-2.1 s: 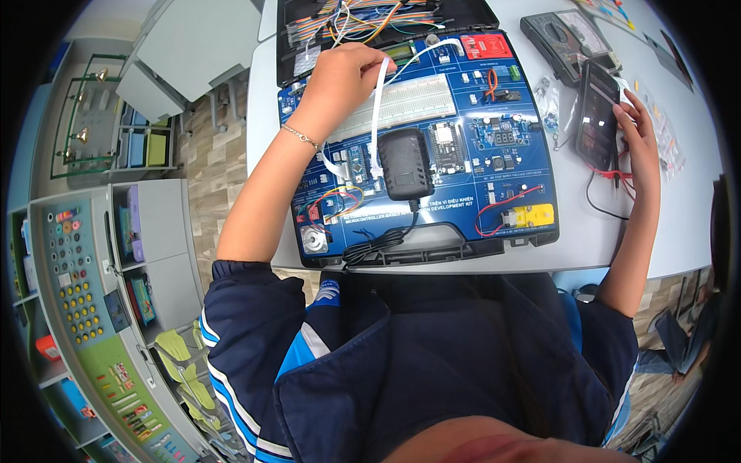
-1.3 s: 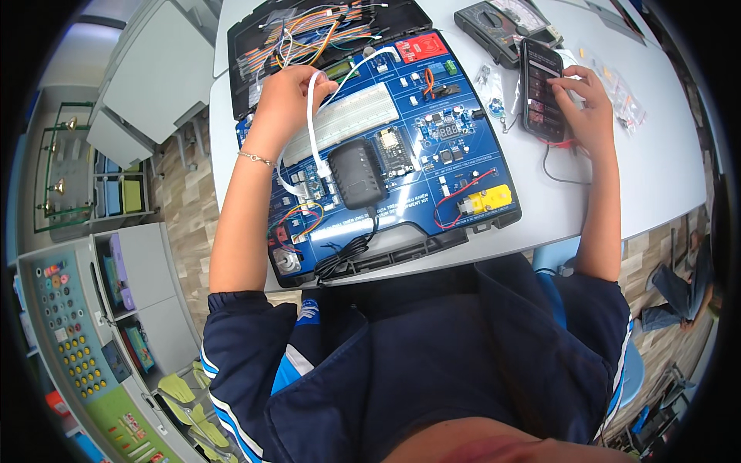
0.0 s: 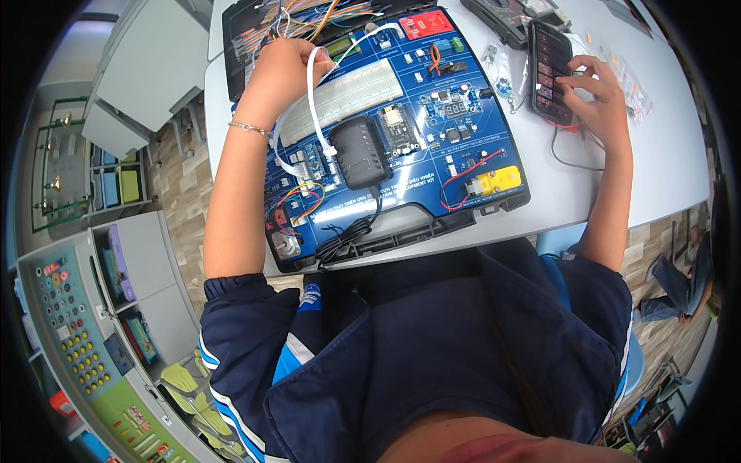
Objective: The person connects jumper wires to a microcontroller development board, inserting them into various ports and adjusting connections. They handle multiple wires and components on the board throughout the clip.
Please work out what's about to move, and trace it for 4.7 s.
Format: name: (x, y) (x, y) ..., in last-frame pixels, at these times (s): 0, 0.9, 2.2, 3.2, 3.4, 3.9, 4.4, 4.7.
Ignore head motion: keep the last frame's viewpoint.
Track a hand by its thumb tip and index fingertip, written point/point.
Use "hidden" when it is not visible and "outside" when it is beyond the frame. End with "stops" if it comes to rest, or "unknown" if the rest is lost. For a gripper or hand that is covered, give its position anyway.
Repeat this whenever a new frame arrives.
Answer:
white ribbon cable: (310, 75) (320, 73) (332, 96) (284, 92) (279, 89) (288, 84) (272, 67) (261, 60)
left hand: (329, 67)/(320, 63) (323, 59)/(319, 52) (337, 119)/(330, 110) (286, 137)/(302, 107) (277, 137)/(296, 107) (286, 137)/(300, 109) (256, 132)/(274, 105) (243, 124)/(254, 95)
right hand: (568, 91)/(564, 77) (582, 63)/(572, 39) (584, 65)/(573, 46) (566, 100)/(576, 47) (565, 100)/(577, 47) (568, 100)/(575, 47) (569, 112)/(574, 47) (562, 111)/(571, 46)

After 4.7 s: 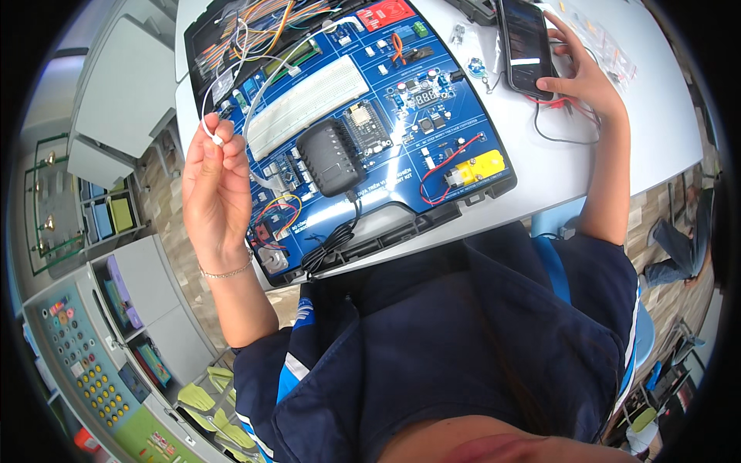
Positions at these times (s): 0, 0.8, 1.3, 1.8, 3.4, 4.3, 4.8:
white ribbon cable: (220, 78) (239, 67) (244, 74) (249, 85) (251, 125) stops
left hand: (208, 147)/(216, 116) (225, 135)/(219, 116) (225, 134)/(218, 120) (227, 137)/(215, 120) (93, 359)/(44, 276) (139, 352)/(84, 259) (123, 344)/(73, 243)
right hand: (542, 85)/(544, 17) (499, 8)/(535, 15) (508, 16)/(530, 12) (510, 17)/outside (328, 287)/(260, 230) (362, 104)/(362, 85) (414, 66)/(385, 19)

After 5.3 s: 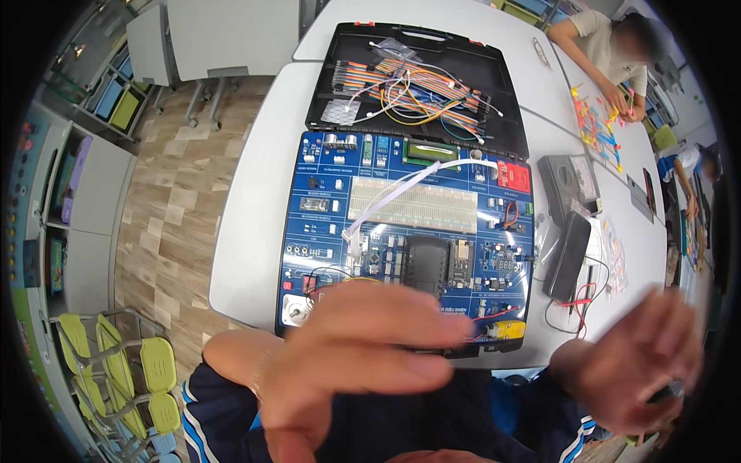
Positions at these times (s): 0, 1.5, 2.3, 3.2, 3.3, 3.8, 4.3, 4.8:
white ribbon cable: (389, 193) (389, 193) (389, 193) (389, 193) (389, 193) (385, 167) (406, 189) (427, 211)
left hand: outside/(363, 366) (294, 415)/(334, 403) (342, 338)/(339, 328) (314, 315)/(329, 259) (342, 231)/(340, 186) (342, 203)/(353, 192) (368, 225)/(382, 199) (377, 239)/(389, 200)

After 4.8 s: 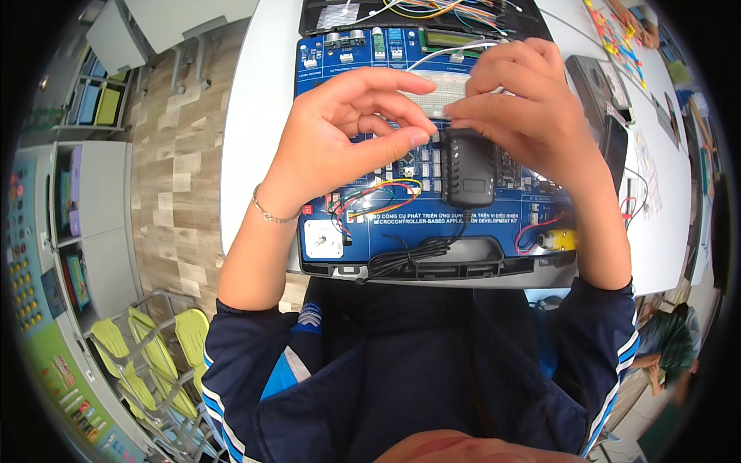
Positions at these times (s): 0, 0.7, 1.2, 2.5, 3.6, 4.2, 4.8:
white ribbon cable: (472, 98) (516, 97) (528, 92) (494, 113) (471, 136) (468, 138) (462, 132)
left hand: (415, 135)/(423, 88) (255, 47)/(268, 38) (266, 43)/(278, 34) (280, 41)/(291, 30) (297, 29)/(313, 37) (296, 31)/(315, 27) (295, 34)/(313, 29)
right hand: (474, 126)/(463, 108) (490, 118)/(479, 87) (516, 110)/(505, 72) (488, 143)/(467, 126) (469, 167)/(473, 164) (465, 170)/(471, 165) (462, 165)/(466, 159)

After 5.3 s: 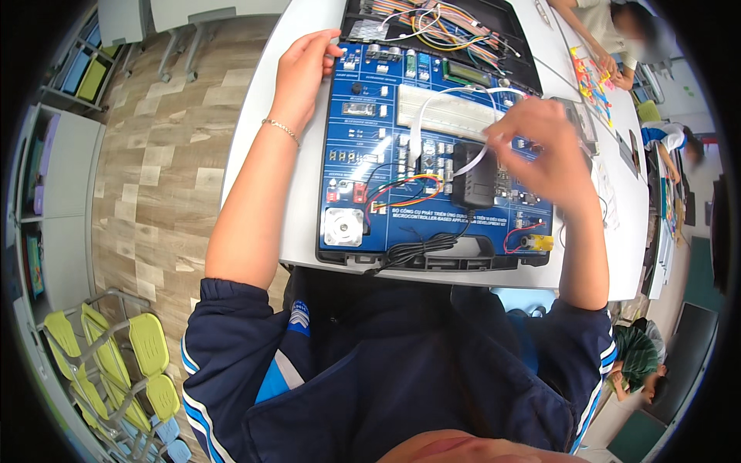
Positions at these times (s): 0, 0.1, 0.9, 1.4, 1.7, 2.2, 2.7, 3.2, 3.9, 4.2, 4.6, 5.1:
white ribbon cable: hidden hidden (447, 16) (441, 11) outside (539, 52) (592, 116) (577, 122) (581, 133) (564, 132) (498, 131) (498, 130)
left hand: (328, 35)/(339, 33) (326, 38)/(338, 34) (318, 37)/(332, 35) (319, 37)/(333, 35) (317, 38)/(331, 35) (314, 37)/(328, 35) (310, 37)/(322, 36) (307, 39)/(319, 35) (310, 38)/(321, 35) (313, 38)/(324, 35) stops
right hand: (501, 143)/(499, 139) (536, 98)/(533, 93) (481, 52)/(475, 40) (465, 25)/(467, 22) outside (544, 52)/(530, 48) (551, 110)/(537, 95) (540, 107)/(531, 89) (523, 105)/(523, 94) (516, 105)/(515, 95) (512, 103)/(506, 95) (514, 106)/(501, 96)

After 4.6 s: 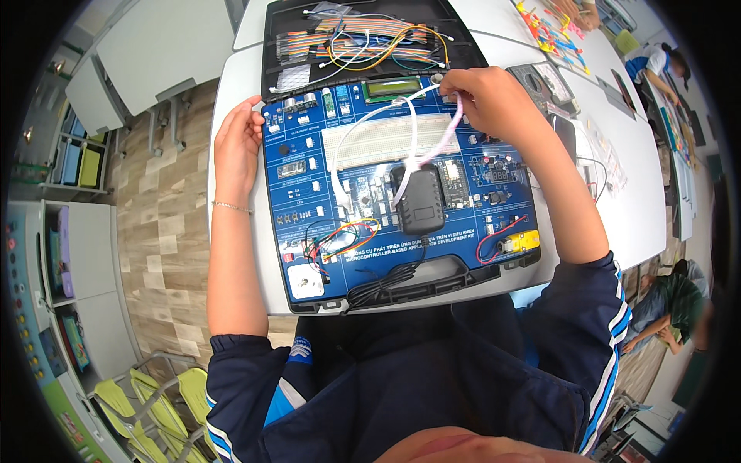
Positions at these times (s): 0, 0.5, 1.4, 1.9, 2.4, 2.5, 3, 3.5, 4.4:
white ribbon cable: (449, 132) (451, 129) (453, 115) (423, 134) (450, 156) (453, 158) (420, 144) (405, 169) (412, 174)
right hand: (457, 95)/(447, 89) (462, 96)/(445, 91) (453, 114)/(421, 79) (408, 136)/(390, 125) (441, 166)/(429, 152) (445, 168)/(433, 155) (407, 158)/(400, 147) (404, 173)/(395, 168) (409, 172)/(411, 172)

